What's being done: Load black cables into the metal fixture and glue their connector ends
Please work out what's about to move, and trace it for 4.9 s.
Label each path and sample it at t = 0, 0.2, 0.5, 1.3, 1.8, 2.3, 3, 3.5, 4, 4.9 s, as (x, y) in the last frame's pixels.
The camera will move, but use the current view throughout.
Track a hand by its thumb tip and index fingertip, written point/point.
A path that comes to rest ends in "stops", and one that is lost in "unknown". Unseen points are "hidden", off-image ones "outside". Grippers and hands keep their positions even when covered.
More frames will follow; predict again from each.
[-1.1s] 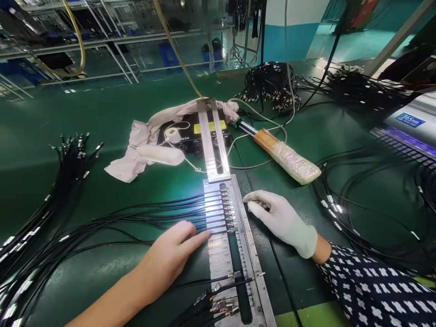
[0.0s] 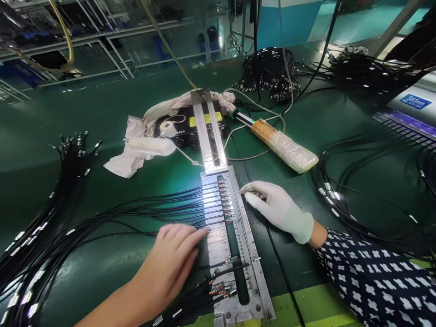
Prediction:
black cable with metal connector: hidden (110, 313) (109, 290) (117, 267) (124, 276) (119, 268) stops
bunch of black cables: (184, 309) (184, 309) (184, 309) (184, 309) (184, 309) outside (106, 317) (104, 320) outside (98, 307)
left hand: (189, 256)/(209, 237) (190, 270)/(203, 257) (184, 245)/(206, 235) (186, 237)/(213, 229) (189, 248)/(211, 230) outside (114, 306)/(121, 306) (178, 259)/(180, 258) (134, 300)/(134, 296) unknown
right hand: (247, 194)/(241, 194) (246, 193)/(241, 194) (246, 193)/(241, 194) (246, 194)/(241, 195) (246, 193)/(240, 194) (243, 195)/(240, 194) (243, 196)/(241, 194) (244, 196)/(240, 195) (245, 195)/(240, 194) (231, 235)/(231, 241)

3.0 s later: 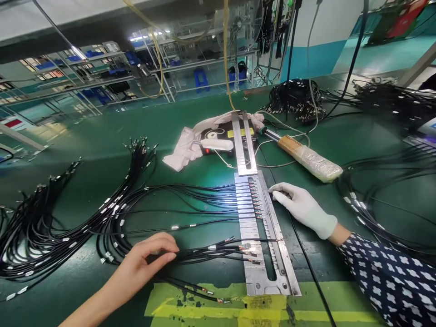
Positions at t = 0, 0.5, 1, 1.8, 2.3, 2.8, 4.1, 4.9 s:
bunch of black cables: (167, 259) (168, 259) (168, 262) (167, 247) stops
left hand: (175, 251)/(175, 256) (217, 232)/(216, 234) (189, 250)/(187, 249) unknown
right hand: (273, 192)/(269, 193) (274, 192)/(269, 193) (273, 192)/(269, 193) (261, 221)/(261, 225) (282, 195)/(276, 193) (281, 197)/(275, 196) stops

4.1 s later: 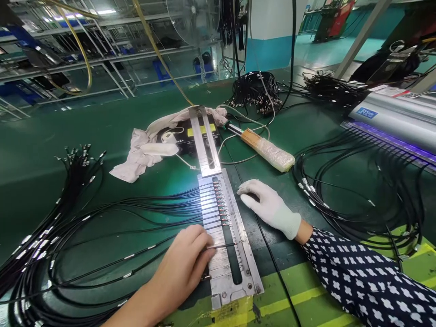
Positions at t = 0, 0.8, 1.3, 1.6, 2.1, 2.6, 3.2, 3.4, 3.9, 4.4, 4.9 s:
black cable with metal connector: (129, 257) (128, 256) (130, 256) (129, 257) (134, 253) (136, 251) (132, 254) (131, 255) (132, 254) (131, 256) (130, 259)
left hand: (210, 247)/(215, 248) (199, 234)/(205, 230) (199, 237)/(207, 233) (195, 236)/(201, 233) (193, 247)/(203, 240) (207, 247)/(233, 228) (204, 241)/(215, 231) (199, 238)/(211, 232) (203, 232)/(215, 225) (193, 239)/(213, 227) (210, 251)/(212, 258)
right hand: (243, 196)/(239, 197) (243, 196)/(239, 197) (236, 212)/(234, 215) (237, 212)/(236, 216) (237, 225)/(239, 233) (237, 225)/(242, 235) (235, 222)/(236, 227) (238, 206)/(233, 205) (240, 201)/(234, 204) (240, 201)/(235, 204) (242, 204)/(237, 207)

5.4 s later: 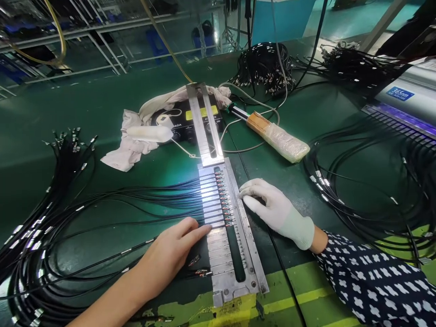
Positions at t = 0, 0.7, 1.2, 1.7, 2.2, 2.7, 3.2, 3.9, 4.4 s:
left hand: (190, 239)/(211, 230) (187, 245)/(208, 231) (157, 283)/(161, 279) (188, 255)/(195, 253) (201, 265)/(206, 265) (199, 246)/(212, 238) (195, 248)/(212, 235) (203, 262)/(215, 248) (191, 257)/(208, 244)

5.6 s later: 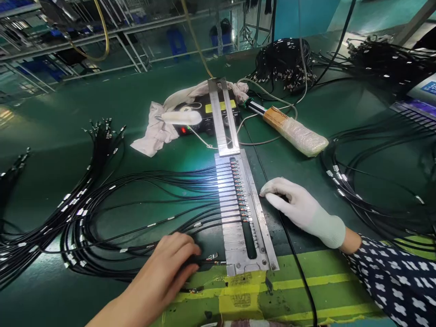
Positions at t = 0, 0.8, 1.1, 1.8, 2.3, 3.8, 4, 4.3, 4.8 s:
black cable with metal connector: hidden hidden hidden hidden hidden hidden (127, 260) (148, 251) (151, 250)
left hand: (195, 258)/(201, 254) (222, 230)/(239, 227) (221, 234)/(234, 230) (184, 264)/(185, 268) (222, 245)/(234, 236) unknown

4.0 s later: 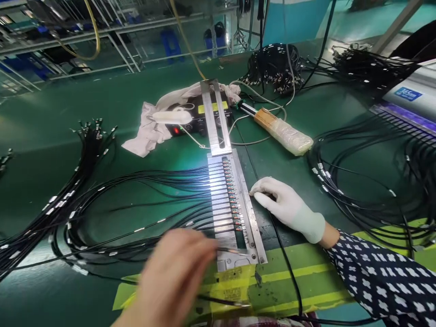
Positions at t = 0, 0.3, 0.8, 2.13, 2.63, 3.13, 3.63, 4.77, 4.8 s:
glue syringe with taped brown sleeve: (274, 126) (274, 126) (274, 126) (274, 126) (274, 126) (274, 126) (274, 126) (271, 180) (273, 183)
black cable with metal connector: (116, 258) (138, 249) (142, 248) (133, 255) (133, 255) (133, 255) hidden hidden hidden
left hand: (209, 257)/(221, 250) (218, 242)/(226, 236) (217, 247)/(230, 235) (188, 260)/(207, 245) (195, 262)/(217, 248) (217, 273)/(223, 244) (219, 227)/(220, 205) (226, 194)/(223, 164) (218, 179)/(216, 149)
right hand: (257, 194)/(253, 199) (257, 193)/(252, 198) (256, 193)/(252, 198) (256, 193)/(252, 197) (256, 193)/(252, 197) (248, 201)/(243, 194) (232, 194)/(227, 181) (305, 223)/(254, 172) (318, 214)/(262, 164)

